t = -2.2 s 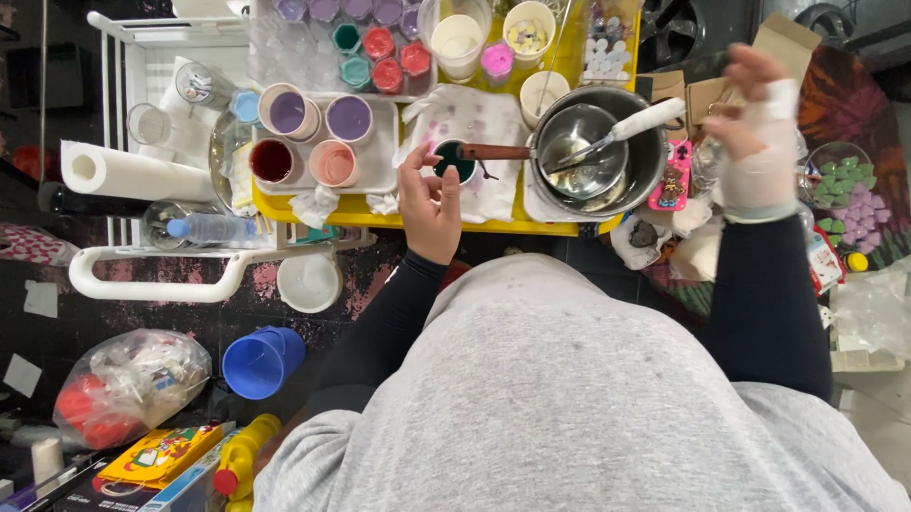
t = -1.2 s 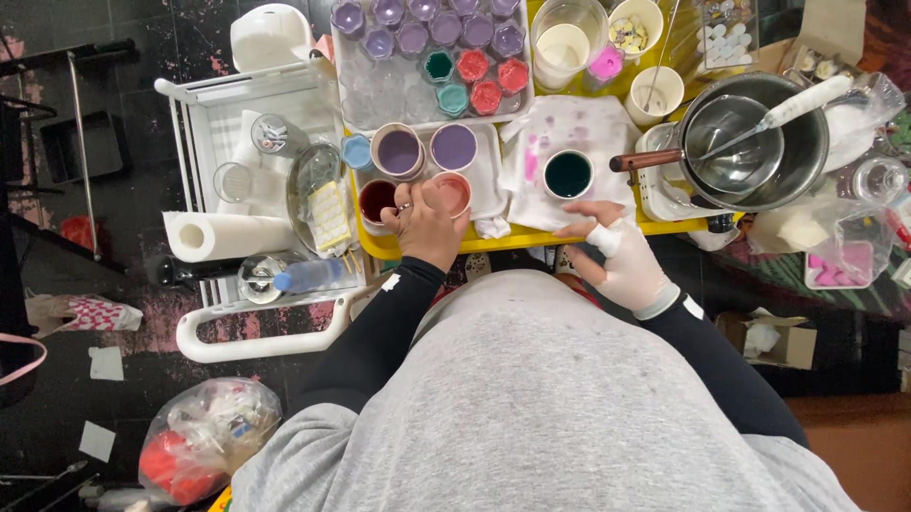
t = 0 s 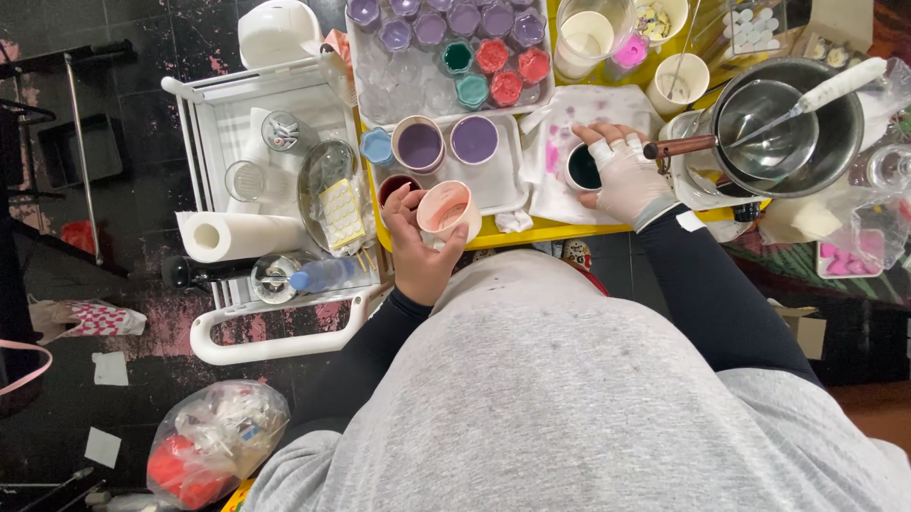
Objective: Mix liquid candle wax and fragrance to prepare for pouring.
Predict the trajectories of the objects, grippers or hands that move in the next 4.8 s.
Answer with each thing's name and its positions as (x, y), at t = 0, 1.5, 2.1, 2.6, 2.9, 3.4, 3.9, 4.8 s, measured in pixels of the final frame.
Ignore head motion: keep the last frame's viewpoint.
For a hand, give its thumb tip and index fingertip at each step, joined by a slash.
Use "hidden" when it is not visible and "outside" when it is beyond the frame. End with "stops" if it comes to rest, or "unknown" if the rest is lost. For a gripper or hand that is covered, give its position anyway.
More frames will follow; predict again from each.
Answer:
paper cup of pink wax: (446, 209) (413, 206) (366, 229) (351, 236) (347, 236) (354, 238) (424, 228) (542, 168)
paper cup of dark green wax: (587, 168) (545, 191) (480, 187) (457, 182) (456, 180) stops
left hand: (462, 228)/(410, 186) (438, 220)/(372, 187) (405, 237)/(336, 212) (399, 240)/(329, 217) (396, 241)/(326, 218) (402, 243)/(332, 219) (460, 242)/(402, 205) (548, 197)/(521, 145)
right hand: (583, 204)/(576, 131) (550, 221)/(529, 170) (491, 217)/(459, 162) (466, 207)/(438, 155) (467, 205)/(441, 157) (465, 207)/(450, 161) (509, 208)/(505, 167) (602, 207)/(611, 182)

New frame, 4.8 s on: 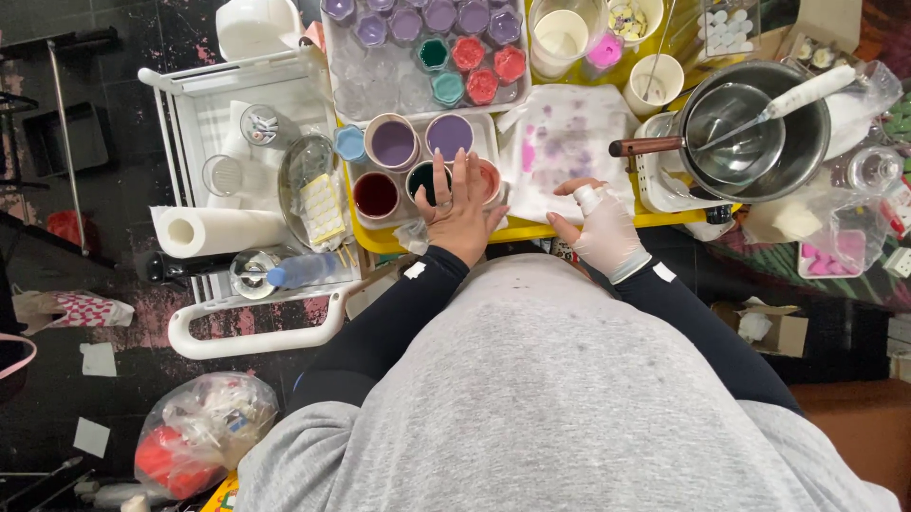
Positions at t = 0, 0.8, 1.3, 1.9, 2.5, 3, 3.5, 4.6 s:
paper cup of pink wax: (481, 181) (461, 182) (461, 180) (459, 179) (460, 179) (462, 179) (464, 171) (458, 177)
left hand: (503, 206)/(471, 155) (435, 205)/(383, 177) (436, 198)/(384, 172) (429, 205)/(384, 171) (442, 228)/(395, 193) stops
right hand: (552, 217)/(561, 192) (465, 216)/(473, 153) (469, 210)/(464, 147) (474, 209)/(455, 140) (465, 215)/(463, 160) (471, 207)/(459, 151) (470, 194)/(460, 141) (461, 213)/(464, 150)

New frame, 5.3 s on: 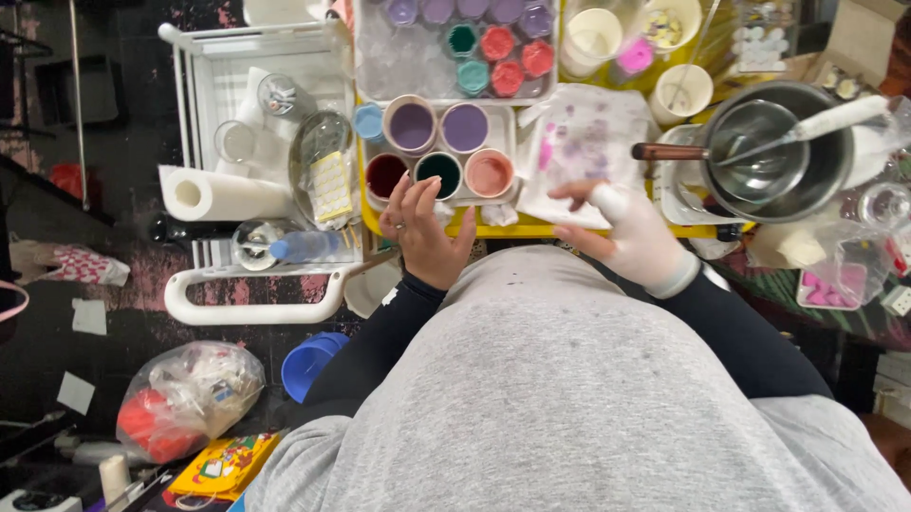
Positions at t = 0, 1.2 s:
white-handled knife: (794, 135) (817, 126)
left hand: (470, 210)/(435, 181) (655, 151)/(647, 127)
right hand: (557, 228)/(561, 188) (839, 125)/(859, 106)

